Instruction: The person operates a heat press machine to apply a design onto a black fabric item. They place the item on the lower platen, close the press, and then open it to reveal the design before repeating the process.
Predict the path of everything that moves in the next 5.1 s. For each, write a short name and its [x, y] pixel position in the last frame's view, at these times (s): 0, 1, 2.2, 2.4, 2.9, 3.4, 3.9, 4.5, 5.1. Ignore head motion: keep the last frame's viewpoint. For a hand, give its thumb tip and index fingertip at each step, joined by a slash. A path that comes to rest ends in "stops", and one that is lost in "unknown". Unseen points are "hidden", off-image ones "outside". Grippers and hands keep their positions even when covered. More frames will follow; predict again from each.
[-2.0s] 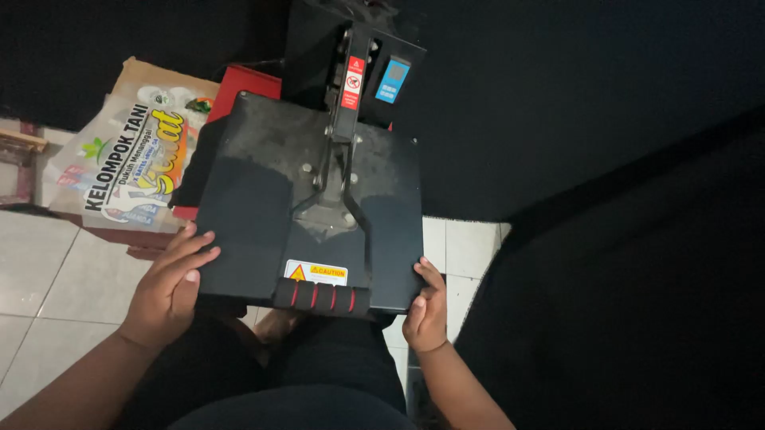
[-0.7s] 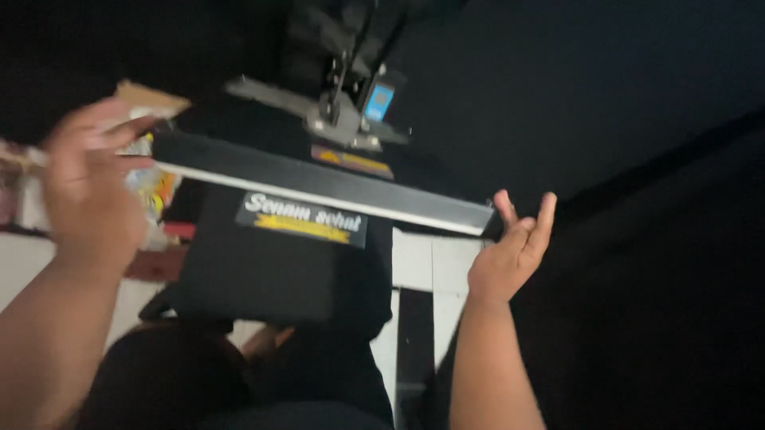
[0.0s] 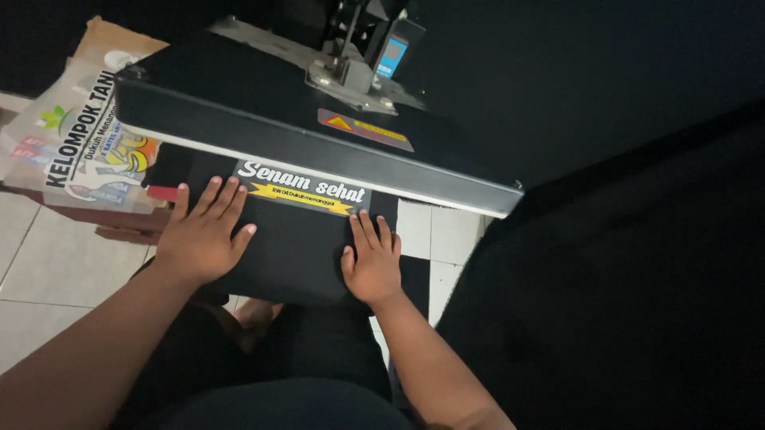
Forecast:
heat press top platen with handle: [325, 113] [325, 113] [325, 113] [325, 113] [342, 122] [305, 195] stops
black fabric with printed design: [293, 233] [289, 235] [175, 148] stops
left hand: [254, 228]/[243, 192] [244, 246]/[235, 211] [197, 239]/[163, 204] [118, 199]/[116, 199] [141, 49]/[139, 135] [187, 195]/[130, 239] [193, 228]/[155, 252] [192, 238]/[159, 286] [266, 225]/[253, 181]
right hand: [349, 246]/[353, 216] [316, 279]/[321, 241] [398, 266]/[412, 245] [446, 255]/[442, 249] [517, 177]/[509, 204] [448, 255]/[457, 275] [411, 285]/[422, 293] [401, 287]/[411, 295] [354, 248]/[369, 213]

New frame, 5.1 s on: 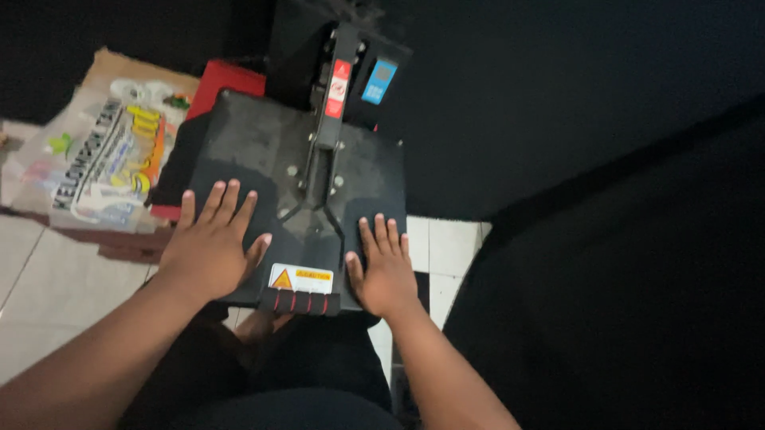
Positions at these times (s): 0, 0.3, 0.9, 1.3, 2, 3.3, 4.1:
left hand: [265, 235]/[252, 194] [269, 237]/[252, 193] [272, 237]/[254, 194] [274, 238]/[255, 195] [272, 239]/[254, 196] [270, 251]/[257, 191] [277, 234]/[257, 184]
right hand: [350, 255]/[364, 221] [348, 256]/[363, 222] [350, 256]/[372, 214] [347, 257]/[362, 221] [350, 247]/[366, 213] [345, 239]/[365, 208] [345, 240]/[363, 208]

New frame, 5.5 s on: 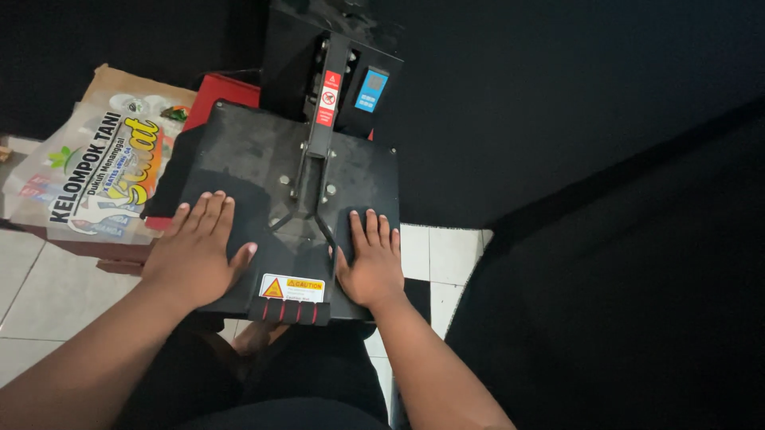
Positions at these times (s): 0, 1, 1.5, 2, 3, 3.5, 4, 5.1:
left hand: [250, 245]/[227, 203] [258, 245]/[231, 202] [257, 244]/[231, 202] [259, 246]/[233, 202] [256, 245]/[230, 199] [253, 245]/[229, 199] [247, 257]/[235, 221] [257, 259]/[245, 210]
right hand: [335, 249]/[354, 215] [339, 285]/[355, 249] [337, 256]/[353, 219] [323, 258]/[345, 225] [335, 257]/[345, 224] [268, 336]/[271, 288] [293, 313]/[289, 300] [295, 313]/[290, 300]

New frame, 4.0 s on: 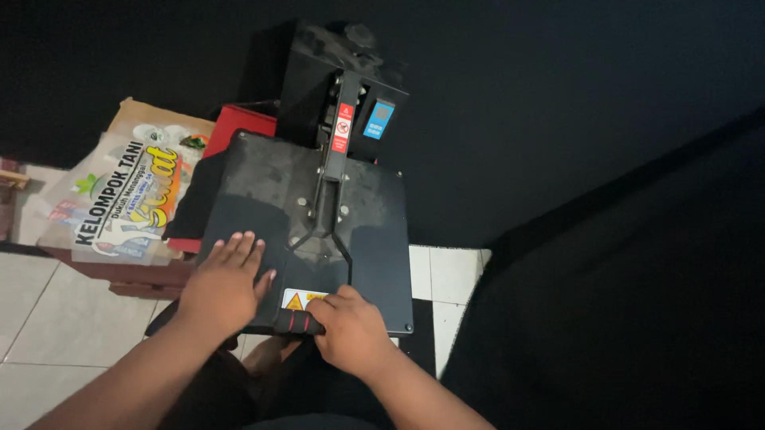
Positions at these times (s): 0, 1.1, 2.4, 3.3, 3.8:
left hand: [271, 275]/[260, 242] [281, 277]/[270, 231] [282, 275]/[270, 227] [258, 280]/[263, 257] [193, 304]/[217, 281]
right hand: [318, 328]/[315, 316] [320, 327]/[315, 316] [333, 331]/[319, 304] [416, 323]/[406, 302] [420, 322]/[407, 314]

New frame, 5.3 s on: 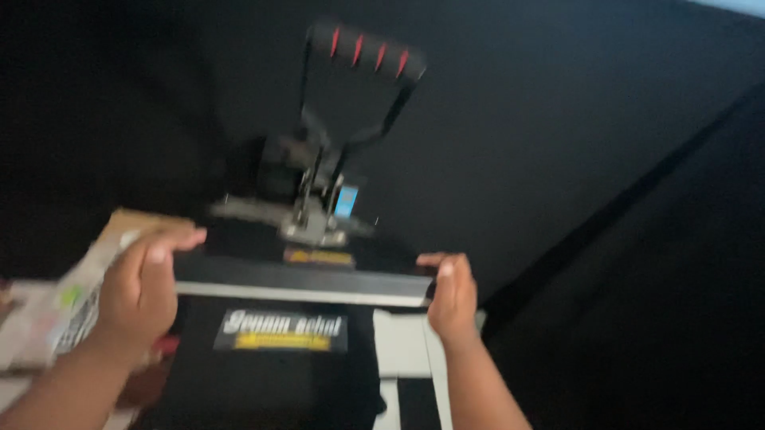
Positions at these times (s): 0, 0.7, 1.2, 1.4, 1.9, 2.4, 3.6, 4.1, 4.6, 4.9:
heat press top platen with handle: [311, 260] [295, 245] stops
black fabric with printed design: [277, 364] [277, 364] [282, 340] stops
left hand: [159, 246]/[194, 239] [253, 359]/[244, 329] [253, 333]/[247, 306] [252, 310]/[247, 292] [258, 313]/[250, 292] [257, 314]/[244, 289] stops
right hand: [449, 266]/[428, 263] [331, 352]/[329, 330] [330, 335]/[331, 312] [328, 317]/[331, 297] [327, 320]/[332, 297] [327, 321]/[336, 295] [295, 348]/[302, 318] [335, 333]/[346, 306] [331, 333]/[337, 308] [361, 322]/[380, 304]

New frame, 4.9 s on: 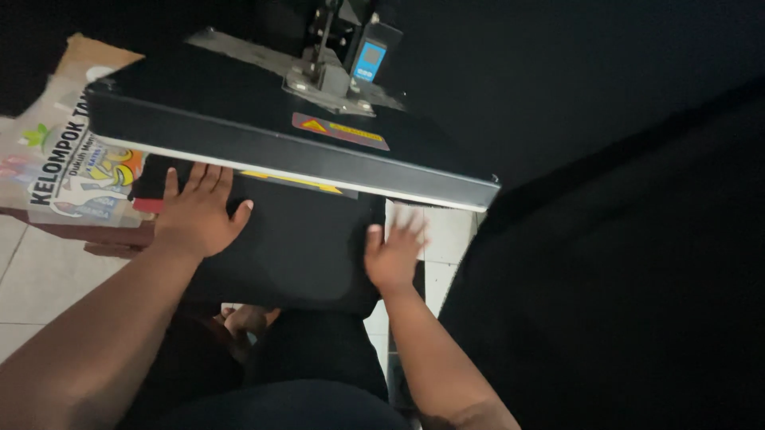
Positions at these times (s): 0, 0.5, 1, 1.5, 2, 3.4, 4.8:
black fabric with printed design: [280, 236] [280, 236] [280, 236] [280, 236] [280, 236] [265, 238] [257, 236]
left hand: [250, 199]/[229, 168] [249, 203]/[228, 170] [250, 202]/[227, 169] [238, 203]/[217, 168] [232, 224]/[213, 176] [126, 162]/[116, 144] [113, 247]/[120, 250]
right hand: [374, 228]/[398, 210] [373, 228]/[382, 208] [326, 229]/[339, 200] [327, 230]/[340, 199] [326, 227]/[339, 196] [416, 211]/[420, 214] [400, 295]/[385, 291]

